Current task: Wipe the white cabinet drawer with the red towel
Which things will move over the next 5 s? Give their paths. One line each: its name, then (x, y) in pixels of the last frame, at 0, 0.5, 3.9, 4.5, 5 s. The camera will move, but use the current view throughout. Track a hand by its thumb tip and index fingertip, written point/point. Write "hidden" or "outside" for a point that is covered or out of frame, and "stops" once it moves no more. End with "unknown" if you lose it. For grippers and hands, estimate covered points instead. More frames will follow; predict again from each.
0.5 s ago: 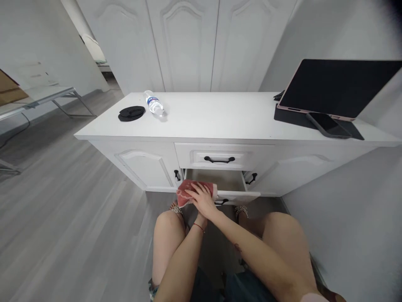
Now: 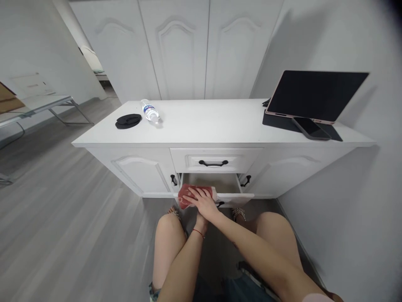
red towel: (196, 196) (220, 196) (241, 198) (255, 191) (258, 195)
white drawer with black handle: (214, 200) (212, 200) (212, 197) (210, 192) (210, 187)
left hand: (208, 195)/(215, 191) (209, 205)/(208, 204) (207, 202)/(206, 200) (207, 198)/(205, 197) (208, 190)/(205, 192)
right hand: (194, 202)/(183, 195) (221, 202)/(208, 196) (245, 196)/(247, 194) (259, 188)/(257, 182) (264, 189)/(263, 187)

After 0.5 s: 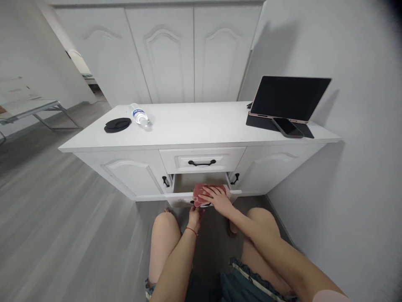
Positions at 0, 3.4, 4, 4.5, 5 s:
red towel: (210, 195) (230, 195) (242, 188) (244, 191) (244, 191)
white drawer with black handle: (203, 199) (203, 196) (201, 192) (202, 186) (201, 182)
left hand: (200, 204)/(200, 203) (198, 201)/(197, 199) (199, 197)/(196, 196) (199, 190)/(196, 192) (199, 186)/(196, 186)
right hand: (211, 200)/(199, 196) (234, 193)/(236, 191) (245, 185)/(244, 179) (250, 185)/(249, 183) (252, 183)/(249, 179)

